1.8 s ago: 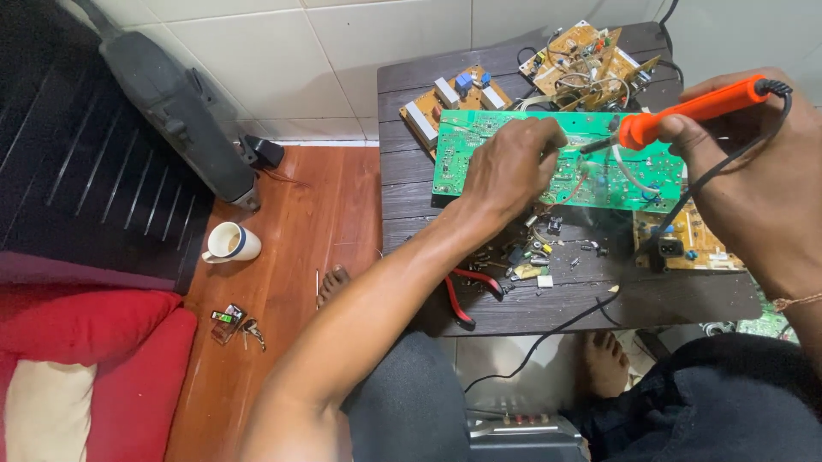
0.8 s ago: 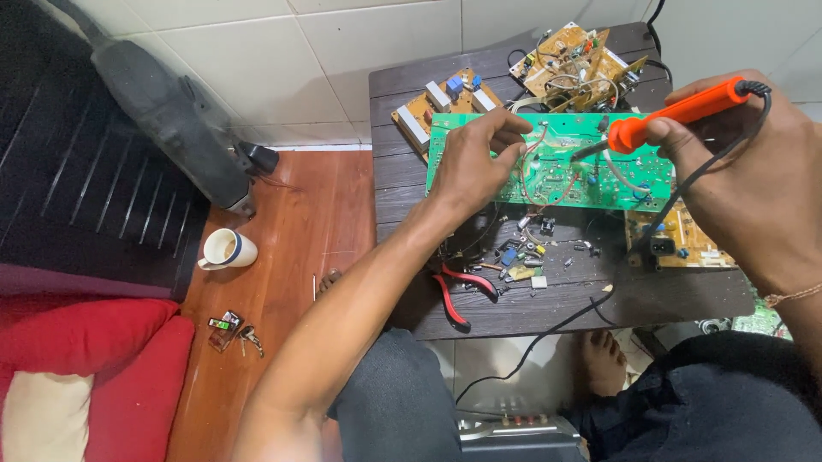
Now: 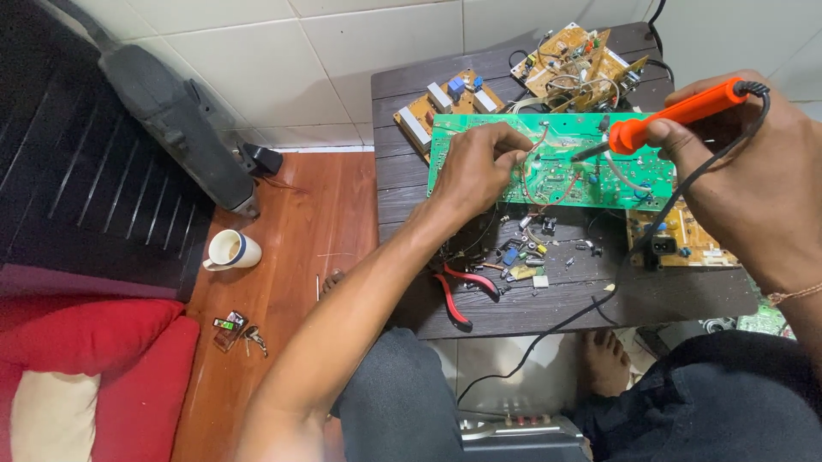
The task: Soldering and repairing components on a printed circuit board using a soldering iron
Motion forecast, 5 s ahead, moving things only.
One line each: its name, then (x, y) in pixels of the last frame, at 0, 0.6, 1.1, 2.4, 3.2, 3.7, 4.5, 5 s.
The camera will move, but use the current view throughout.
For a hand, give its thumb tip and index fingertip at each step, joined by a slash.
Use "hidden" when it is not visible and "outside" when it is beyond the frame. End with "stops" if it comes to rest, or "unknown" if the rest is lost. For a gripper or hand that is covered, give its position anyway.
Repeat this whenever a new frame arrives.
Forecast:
thin solder wire: (527, 154) (526, 151) (524, 153) (522, 154) (546, 160) (551, 161) stops
left hand: (522, 154)/(530, 149) (519, 152)/(527, 144) (519, 154)/(528, 148) (517, 158)/(514, 148) (533, 154)/(528, 163) (538, 155)/(532, 165) (541, 154)/(534, 165) (545, 156)/(537, 166)
right hand: (656, 121)/(676, 112) (661, 121)/(679, 111) (657, 123)/(681, 113) (673, 119)/(688, 107) (681, 112)/(688, 107) stops

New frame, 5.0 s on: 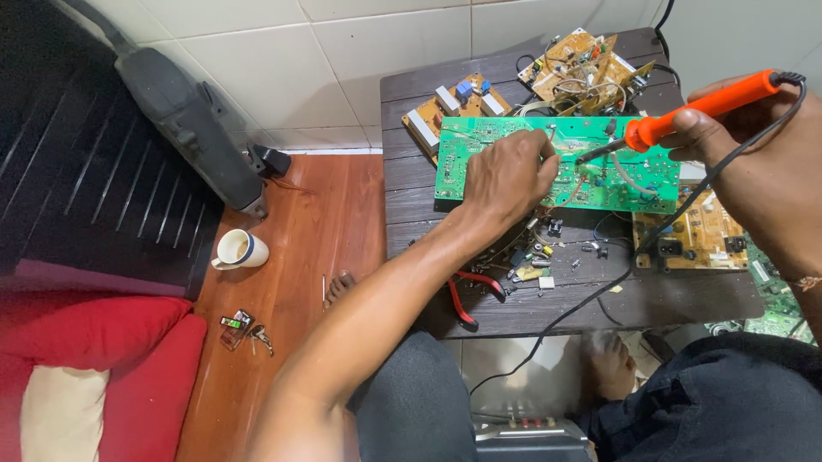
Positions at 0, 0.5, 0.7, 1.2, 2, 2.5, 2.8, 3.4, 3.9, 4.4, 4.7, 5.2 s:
left hand: (550, 153)/(542, 163) (556, 154)/(545, 162) (555, 153)/(544, 161) (558, 156)/(544, 162) (554, 153)/(548, 155) (557, 157)/(551, 159) (556, 156)/(555, 160) (556, 158)/(556, 164) (562, 157)/(554, 162) (539, 158)/(556, 152) (547, 158)/(556, 153) (539, 166)/(542, 162)
right hand: (683, 111)/(692, 103) (681, 109)/(687, 105) (678, 113)/(692, 100) (676, 108)/(688, 106) (678, 110)/(687, 111) (676, 110)/(678, 109) (673, 111)/(679, 109) (678, 109)/(683, 105) (675, 110)/(678, 109) (669, 115)/(687, 103) (670, 122)/(689, 105) (669, 126)/(686, 104)

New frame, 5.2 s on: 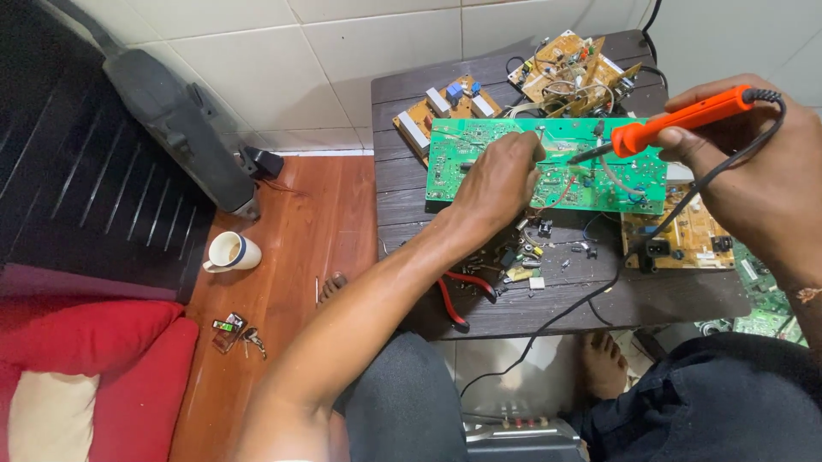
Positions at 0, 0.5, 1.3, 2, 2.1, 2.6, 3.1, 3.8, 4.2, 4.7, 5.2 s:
thin solder wire: (545, 162) (521, 207) stops
left hand: (532, 169)/(535, 165) (525, 215)/(486, 205) (508, 209)/(503, 212) (527, 212)/(509, 205) (525, 212)/(508, 204) (523, 213)/(506, 203) (524, 212)/(507, 204) (531, 215)/(509, 201) (497, 196)/(500, 197) (523, 208)/(507, 195) (500, 193)/(502, 195)

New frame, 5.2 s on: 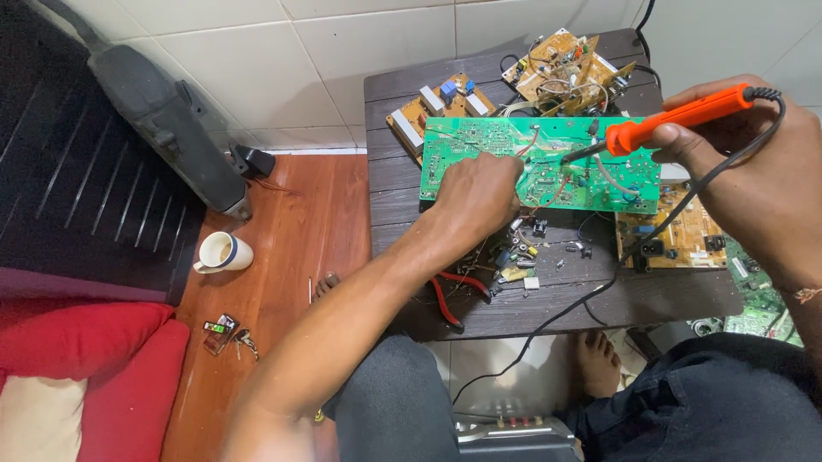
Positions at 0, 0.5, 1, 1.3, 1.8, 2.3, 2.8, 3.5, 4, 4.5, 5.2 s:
orange soldering iron: (649, 130) (649, 131) (647, 130) (644, 132) (643, 131) (639, 135) (633, 138) (629, 141) (629, 140) (623, 147) (624, 146)
left hand: (494, 191)/(497, 194) (500, 192)/(500, 194) (520, 206)/(506, 193) (511, 197)/(505, 192) (508, 194)/(505, 192) (493, 187)/(504, 190) (497, 189)/(509, 190) (500, 192)/(507, 188) (496, 188)/(508, 187) stops
right hand: (651, 125)/(671, 110) (653, 130)/(672, 113) (653, 129)/(670, 110) (653, 130)/(665, 112) (648, 131)/(665, 113) (648, 137)/(662, 115) (642, 146)/(647, 119) (645, 152)/(641, 132) (643, 151)/(640, 129) (637, 160)/(634, 138) (640, 154)/(637, 132)

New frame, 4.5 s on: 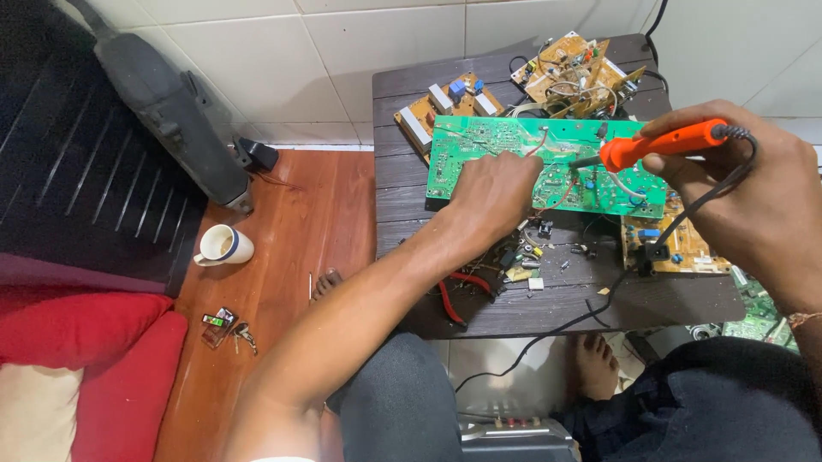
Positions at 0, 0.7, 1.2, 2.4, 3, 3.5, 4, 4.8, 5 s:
orange soldering iron: (637, 148) (639, 146) (639, 147) (638, 146) (637, 145) (639, 146) (646, 142) (659, 138) (672, 129)
thin solder wire: hidden hidden hidden hidden hidden hidden hidden (540, 186) (543, 162)
left hand: (503, 184)/(515, 188) (505, 184)/(516, 190) (510, 182)/(523, 189) (520, 183)/(530, 188) (522, 185)/(534, 190) (522, 187)/(537, 187) (518, 181)/(531, 187) (518, 180)/(520, 185) (541, 160)/(532, 166)
right hand: (651, 160)/(649, 139) (654, 155)/(652, 133) (652, 155)/(650, 131) (652, 156)/(649, 131) (650, 154)/(648, 128) (649, 152)/(652, 127) (660, 147)/(661, 125) (669, 144)/(675, 118) (682, 138)/(697, 109)

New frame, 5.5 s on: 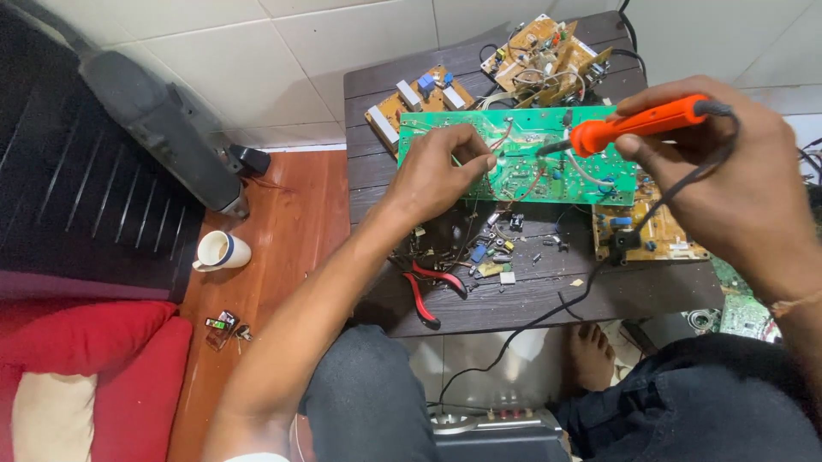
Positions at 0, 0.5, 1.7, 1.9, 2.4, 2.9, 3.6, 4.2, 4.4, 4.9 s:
orange soldering iron: (611, 131) (607, 131) (598, 155) (598, 163) (644, 138) (692, 78) (680, 80) (647, 84) (637, 80) (602, 85)
thin solder wire: (492, 160) (492, 169) (491, 180) (486, 180) (458, 189) (386, 201) (374, 210) (351, 207) (348, 212) (347, 239)
left hand: (495, 159)/(484, 166) (495, 164)/(486, 169) (489, 175)/(483, 178) (485, 176)/(479, 180) (461, 174)/(453, 181) (384, 187)/(381, 195) (372, 200)/(366, 205) (340, 196)/(339, 198) (340, 205)/(341, 210) (347, 234)/(341, 238)
right hand: (619, 141)/(623, 113) (615, 144)/(618, 114) (644, 174)/(592, 155) (648, 182)/(584, 160) (661, 163)/(649, 132) (752, 79)/(711, 77) (742, 75)/(715, 72) (723, 63)/(671, 81) (705, 63)/(662, 71) (664, 60)/(622, 75)

